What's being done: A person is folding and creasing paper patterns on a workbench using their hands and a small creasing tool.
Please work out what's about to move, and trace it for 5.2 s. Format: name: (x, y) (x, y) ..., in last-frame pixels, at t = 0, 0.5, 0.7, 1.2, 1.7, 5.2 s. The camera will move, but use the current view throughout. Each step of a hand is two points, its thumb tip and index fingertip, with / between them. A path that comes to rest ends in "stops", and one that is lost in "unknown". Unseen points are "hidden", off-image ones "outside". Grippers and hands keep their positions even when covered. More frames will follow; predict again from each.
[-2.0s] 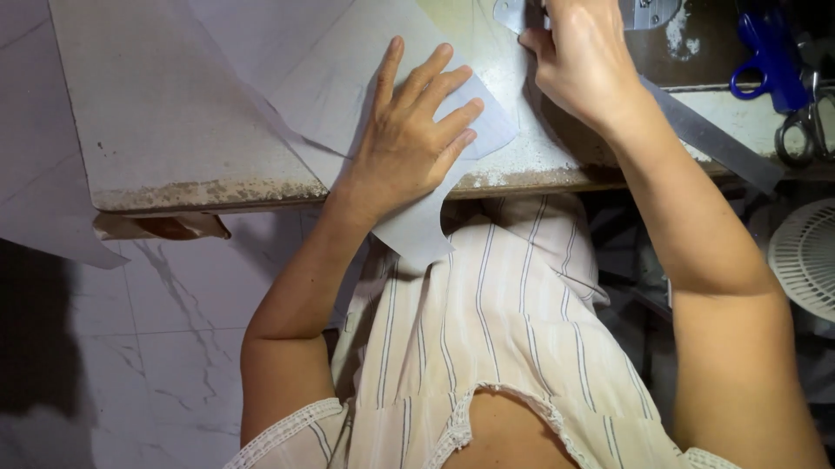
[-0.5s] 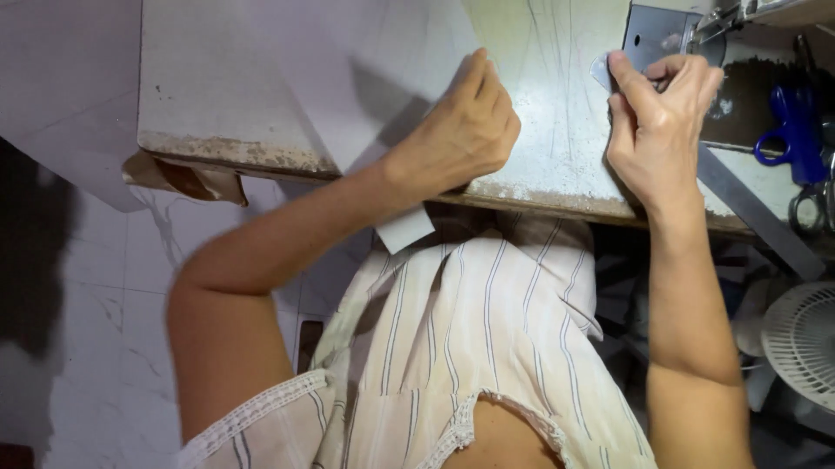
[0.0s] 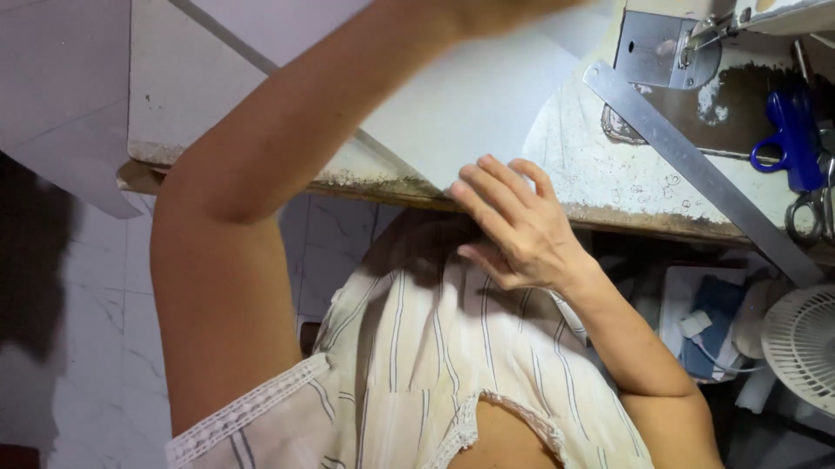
white bodice paper pattern with curved cutouts: (437, 91) (411, 89) (402, 88) (372, 70) (374, 51) (422, 74)
right hand: (463, 247)/(460, 192) (601, 178)/(588, 163) (608, 176)/(630, 182) (510, 175)/(512, 127) (499, 177)/(469, 128) (448, 201)/(478, 133)

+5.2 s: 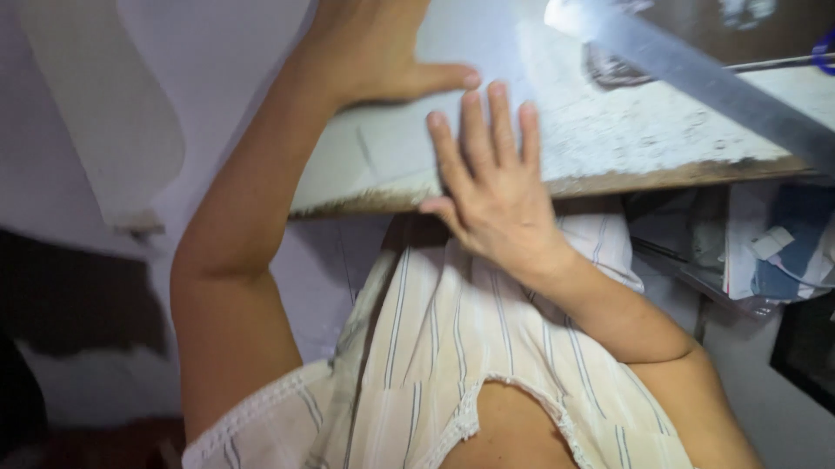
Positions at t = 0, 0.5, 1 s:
white bodice paper pattern with curved cutouts: (346, 72) (335, 103) (308, 54)
right hand: (416, 208)/(433, 119) (418, 217)/(405, 146) (419, 225)/(408, 158)

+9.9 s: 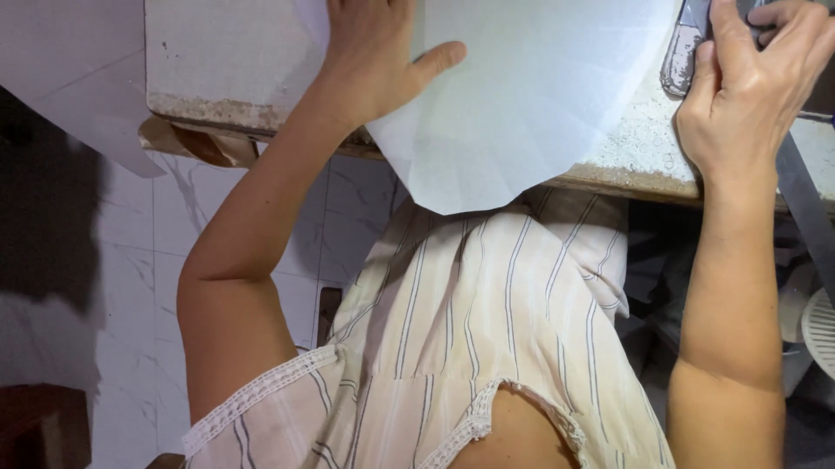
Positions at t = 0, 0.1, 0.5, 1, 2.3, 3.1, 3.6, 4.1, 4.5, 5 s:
steel ruler: (791, 169) (794, 162) (770, 133) stops
white sleeve paper pattern with rounded end: hidden (498, 74) (469, 77) (436, 68) (450, 55) (444, 58) (441, 70) (401, 60) (404, 78) (404, 79)
right hand: (716, 40)/outside (733, 38)/(729, 11) (672, 22)/outside (498, 51)/outside (541, 0)/outside (537, 9)/outside (527, 41)/outside (487, 72)/outside (475, 155)/(531, 79) (477, 160)/(527, 72)

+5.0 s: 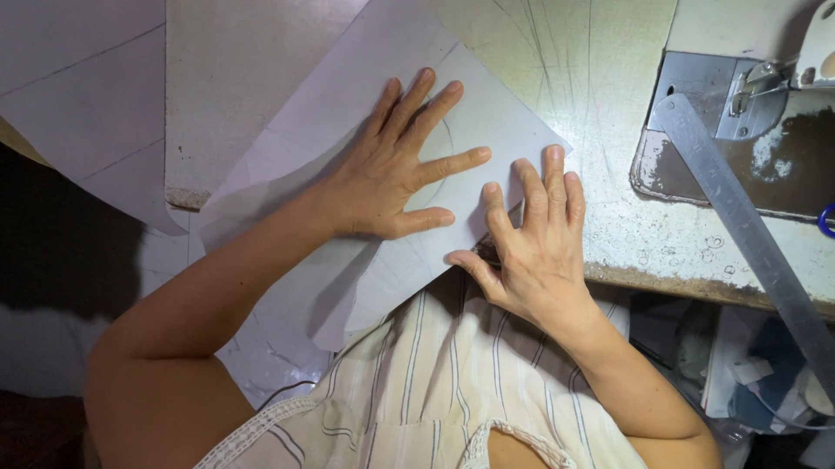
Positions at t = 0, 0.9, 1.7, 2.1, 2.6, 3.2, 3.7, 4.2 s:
steel ruler: (748, 237) (748, 237) (748, 237) (748, 237) (748, 237) (748, 237) (765, 269) (758, 268)
white sleeve paper pattern with rounded end: (378, 182) (405, 139) (379, 179) (389, 179) (396, 170) (403, 159) (395, 169) (424, 187)
left hand: (455, 217)/(490, 152) (458, 164)/(491, 97) (450, 199)/(445, 129) (453, 202)/(455, 121) unknown
right hand: (446, 257)/(489, 183) (466, 208)/(508, 136) (473, 195)/(516, 111) (464, 219)/(513, 117) (603, 163)/(607, 147) (491, 148)/(536, 71) (660, 139)/(677, 101) (669, 149)/(670, 145)

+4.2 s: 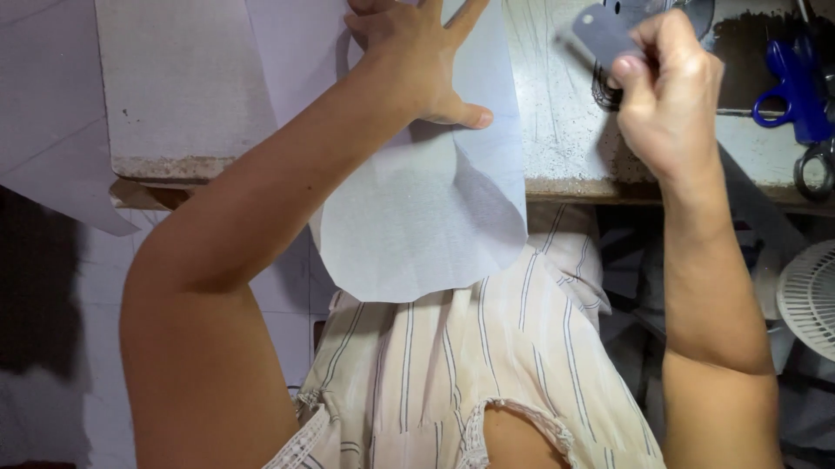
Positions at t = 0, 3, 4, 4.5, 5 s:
steel ruler: (720, 159) (664, 192) hidden hidden (750, 212)
white sleeve paper pattern with rounded end: (404, 130) (430, 146) stops
left hand: (490, 129)/outside (508, 116)/(443, 72) (504, 109)/(439, 74) (511, 116)/(447, 86) unknown
right hand: (631, 60)/(632, 54) (539, 79)/(538, 63) unknown

